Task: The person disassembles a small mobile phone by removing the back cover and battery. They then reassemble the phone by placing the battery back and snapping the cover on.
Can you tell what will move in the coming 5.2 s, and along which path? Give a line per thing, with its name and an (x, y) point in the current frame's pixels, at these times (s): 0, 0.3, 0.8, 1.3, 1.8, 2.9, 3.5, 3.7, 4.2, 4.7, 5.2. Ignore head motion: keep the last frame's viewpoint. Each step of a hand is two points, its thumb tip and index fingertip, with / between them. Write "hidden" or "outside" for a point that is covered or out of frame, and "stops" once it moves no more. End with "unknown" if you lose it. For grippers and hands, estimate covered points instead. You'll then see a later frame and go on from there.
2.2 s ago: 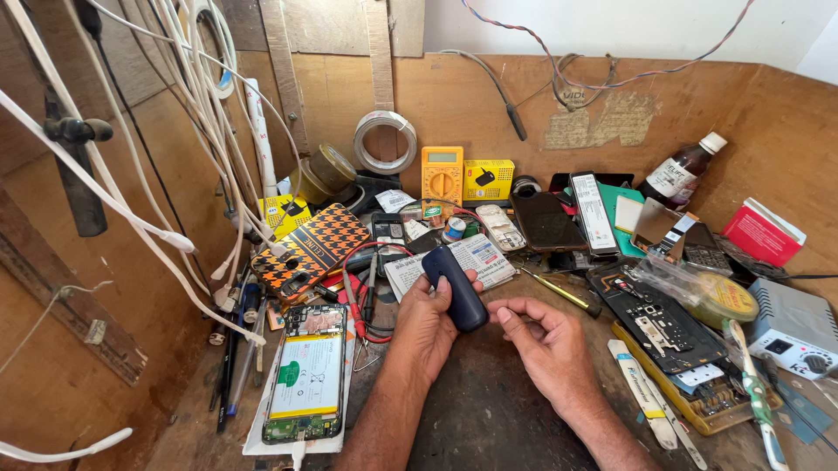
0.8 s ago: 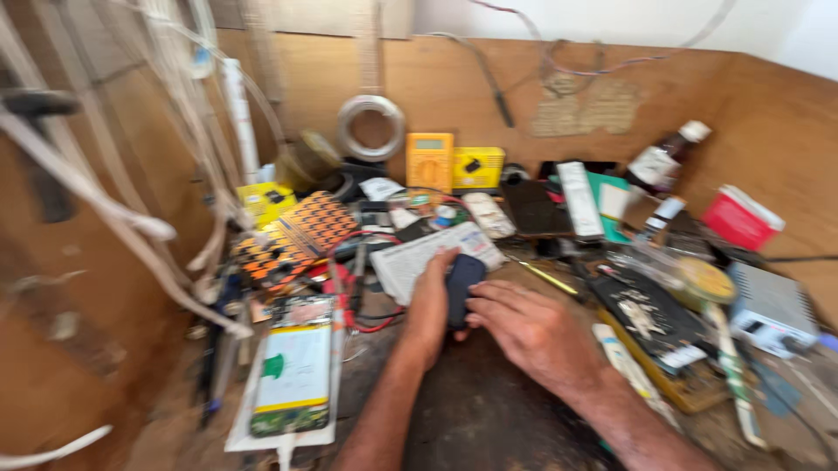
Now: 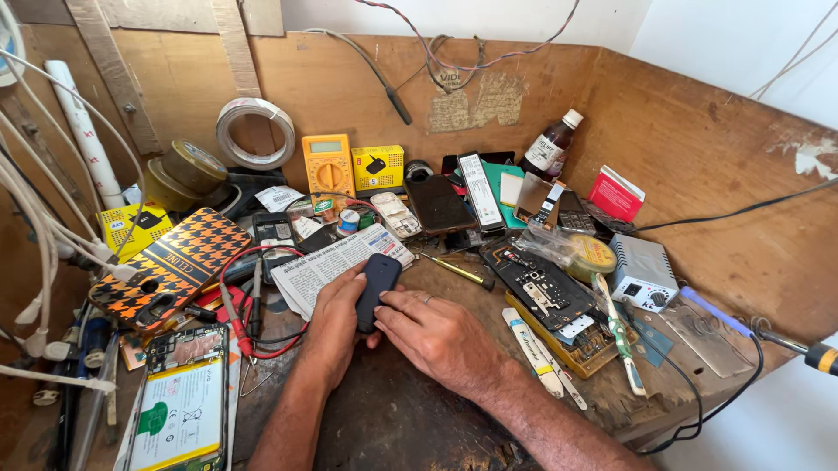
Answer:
small black mobile phone: (376, 292) (377, 291) (372, 287) (374, 289) (373, 290) (374, 291) (372, 287) (364, 283) (361, 280) (364, 286) (371, 290)
left hand: (358, 278)/(378, 261) (364, 276)/(381, 262) (353, 269)/(372, 249) (356, 270)/(374, 251) (355, 270)/(371, 254) (355, 271)/(373, 254) (354, 269)/(375, 251) (339, 266)/(365, 251) (360, 274)/(349, 248) (368, 280)/(345, 241) (376, 286)/(354, 242)
right hand: (387, 334)/(383, 313) (390, 323)/(384, 301) (454, 279)/(459, 271) (657, 291)/(660, 325) (649, 300)/(661, 305) (646, 302)/(660, 301) (652, 304)/(667, 302) (657, 283)/(670, 281) (374, 303)/(384, 282) (388, 311)/(385, 294) (389, 311)/(391, 293)

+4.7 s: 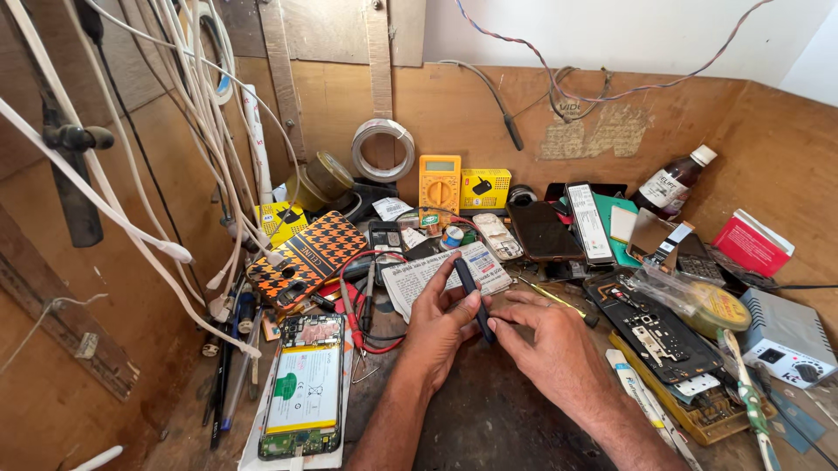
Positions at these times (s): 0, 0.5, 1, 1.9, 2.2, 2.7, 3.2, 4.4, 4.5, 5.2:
small black mobile phone: (474, 300) (480, 304) (493, 312) (498, 322) (496, 318) (500, 323) (481, 310) (477, 304) (478, 304) (472, 299)
dark blue phone back cover: (477, 300) (483, 304) (497, 311) (501, 322) (500, 318) (546, 315) (520, 323) (542, 342) stops
black phone battery: hidden hidden hidden hidden hidden (498, 332) hidden (476, 319) (494, 318) (508, 312)
left hand: (478, 295)/(458, 255) (486, 301)/(467, 257) (494, 309)/(489, 266) (498, 319)/(501, 281) (496, 311)/(502, 281) (492, 312)/(500, 281) (470, 293)/(475, 282) (463, 284)/(471, 255) (461, 284)/(468, 254) (452, 279)/(461, 251)
right hand: (498, 327)/(494, 310) (497, 327)/(499, 310) (499, 301)/(487, 262) (513, 313)/(505, 270) (508, 320)/(514, 286) (538, 275)/(532, 279) (523, 300)/(525, 281) (493, 299)/(497, 296) (510, 300)/(512, 282) (502, 334)/(518, 306)

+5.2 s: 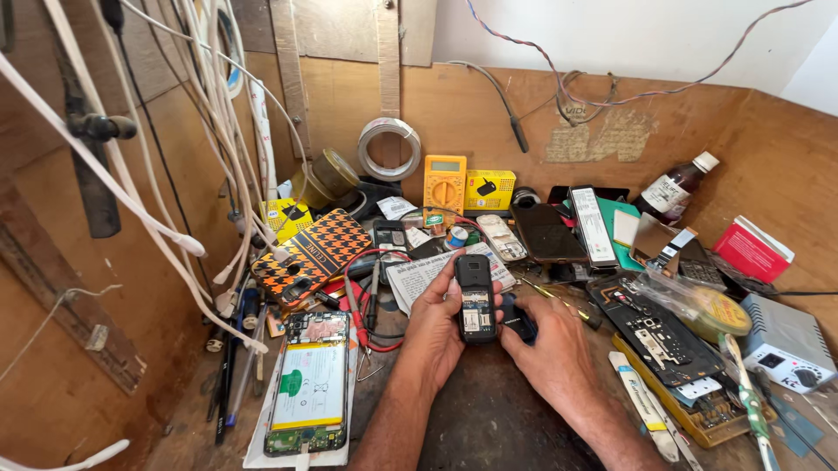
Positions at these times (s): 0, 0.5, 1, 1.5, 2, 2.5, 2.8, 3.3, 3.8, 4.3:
black phone battery: (513, 311) (545, 334) (545, 334) (545, 334) (545, 334) hidden hidden hidden hidden hidden
yellow screwdriver with black cap: (563, 304) (551, 298) (555, 298) (544, 294) (560, 299) (536, 281) (539, 290) (540, 298) (535, 301) (519, 304)
left hand: (456, 278)/(464, 251) (455, 277)/(464, 248) (460, 278)/(467, 249) (448, 278)/(457, 253) (441, 278)/(448, 253) (451, 286)/(457, 254) (471, 302)/(466, 261) stops
right hand: (504, 334)/(520, 306) (555, 326)/(572, 318) (583, 316)/(589, 309) (561, 293)/(561, 283) (574, 286)/(578, 281) (572, 263)/(569, 257) (566, 277)/(571, 270) (567, 282)/(572, 275) (562, 283)/(575, 267) (526, 297)/(548, 258)

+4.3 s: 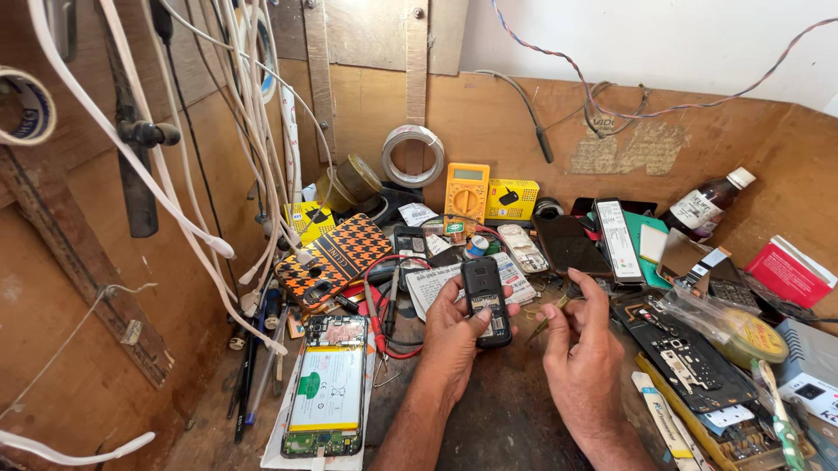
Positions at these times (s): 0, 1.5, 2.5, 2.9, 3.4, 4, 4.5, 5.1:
small black mobile phone: (486, 302) (479, 301) (485, 305) (488, 306) (487, 308) (491, 320) stops
left hand: (491, 311)/(483, 274) (422, 275)/(472, 264) (451, 281)/(481, 268) (443, 280)/(479, 267) (440, 280)/(480, 269) (457, 283)/(479, 268) (434, 279)/(479, 270) (454, 284)/(483, 275)

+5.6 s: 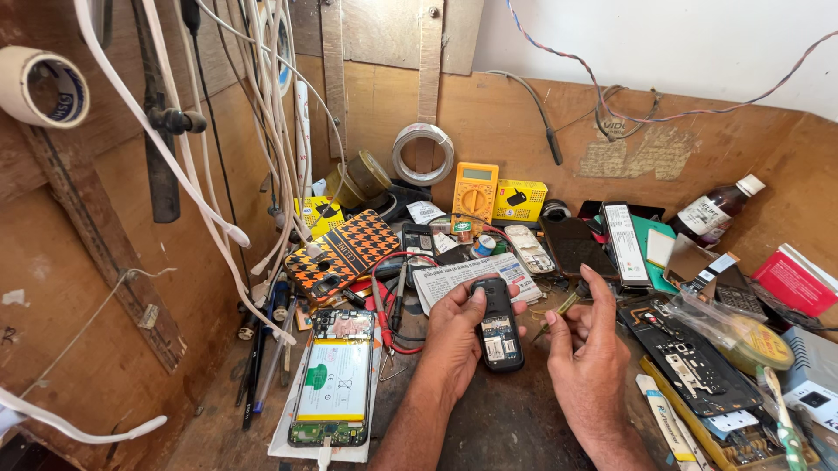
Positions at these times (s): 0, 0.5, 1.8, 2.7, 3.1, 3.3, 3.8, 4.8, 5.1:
small black mobile phone: (496, 323) (500, 327) (507, 341) stops
yellow screwdriver with black cap: (560, 310) (565, 264) (554, 276) (553, 276) (551, 275) (552, 277) (551, 272) (550, 279) (555, 278)
left hand: (480, 288)/(497, 279) (506, 308)/(502, 276) (517, 318)/(521, 292) stops
right hand: (553, 317)/(590, 269) (558, 268)/(604, 222) (540, 288)/(574, 240) (554, 274)/(573, 234) (548, 275)/(568, 237) (558, 269)/(569, 238) (550, 271)/(567, 235) (555, 271)/(571, 233) (562, 268)/(578, 230)

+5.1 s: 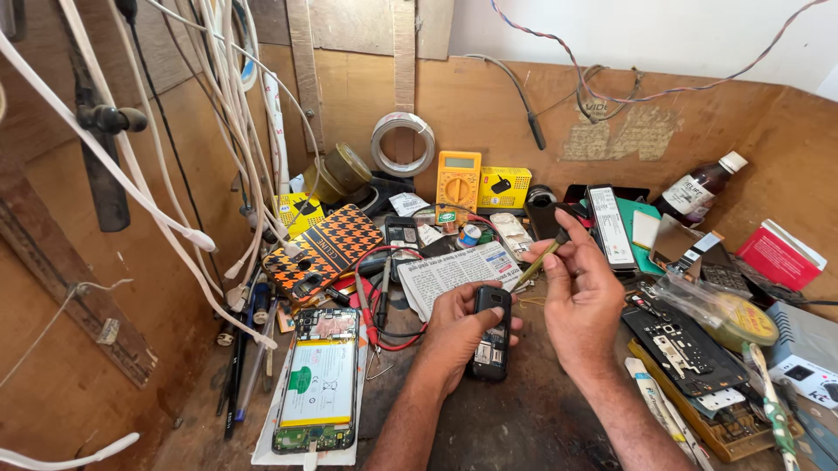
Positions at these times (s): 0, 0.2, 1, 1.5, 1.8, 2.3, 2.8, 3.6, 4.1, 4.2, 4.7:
yellow screwdriver with black cap: (536, 266) (535, 266) (554, 261) (522, 259) (517, 260) (502, 263) (501, 266) (492, 268) stops
left hand: (498, 310)/(501, 287) (500, 310)/(501, 287) (500, 309)/(503, 287) (505, 313)/(510, 292) (507, 313)/(512, 297) (510, 318)/(511, 300) (509, 320)/(511, 303) (503, 318)/(506, 312) (502, 318)/(503, 311) (503, 318)/(502, 313) (503, 319)/(507, 307)
right hand: (542, 256)/(556, 216) (536, 253)/(554, 219) (552, 267)/(589, 216) (524, 260)/(554, 212) (519, 264)/(545, 216) (490, 269)/(507, 222) (495, 254)/(511, 215) (490, 254)/(500, 213) (491, 255)/(496, 215) (488, 265)/(499, 222) (482, 253)/(490, 218)

